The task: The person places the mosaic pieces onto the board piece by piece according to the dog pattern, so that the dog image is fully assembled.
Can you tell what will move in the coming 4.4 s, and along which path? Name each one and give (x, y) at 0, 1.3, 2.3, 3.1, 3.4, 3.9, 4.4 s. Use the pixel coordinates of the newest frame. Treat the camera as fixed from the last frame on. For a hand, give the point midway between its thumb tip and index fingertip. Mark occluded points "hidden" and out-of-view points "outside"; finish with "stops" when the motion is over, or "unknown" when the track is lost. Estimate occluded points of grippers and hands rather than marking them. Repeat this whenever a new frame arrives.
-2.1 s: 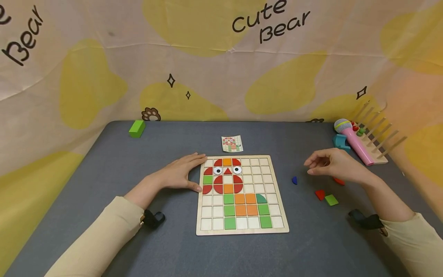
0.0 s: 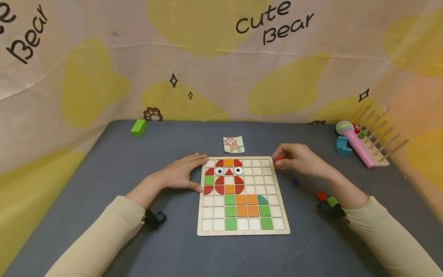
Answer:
red quarter-circle mosaic piece: (278, 161) (248, 171) stops
green square mosaic piece: (332, 202) (332, 202) (332, 202) (332, 202) (332, 202) (332, 200) (330, 192)
right hand: (272, 163) (243, 169) (254, 166) (319, 190) (330, 200) (332, 201) (331, 193)

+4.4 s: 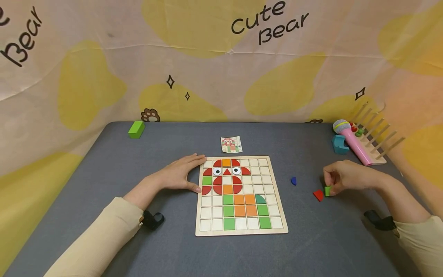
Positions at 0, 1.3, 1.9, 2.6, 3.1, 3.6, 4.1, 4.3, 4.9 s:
green square mosaic piece: (327, 191) (262, 176) (247, 178) stops
right hand: (328, 191) (260, 174) (245, 175) (244, 176) (248, 174) (285, 172) (313, 191) (316, 196) (313, 197)

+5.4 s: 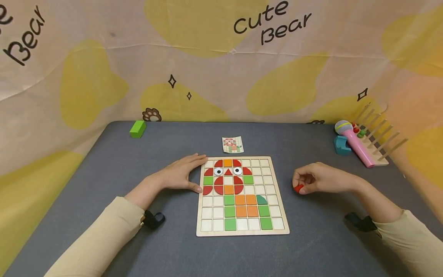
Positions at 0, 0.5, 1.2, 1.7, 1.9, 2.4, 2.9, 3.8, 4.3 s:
red quarter-circle mosaic piece: (298, 188) (269, 182) (250, 187) stops
right hand: (295, 192) (264, 184) (244, 185) (244, 186) (245, 187) (253, 181) (277, 175) (291, 186) (292, 186)

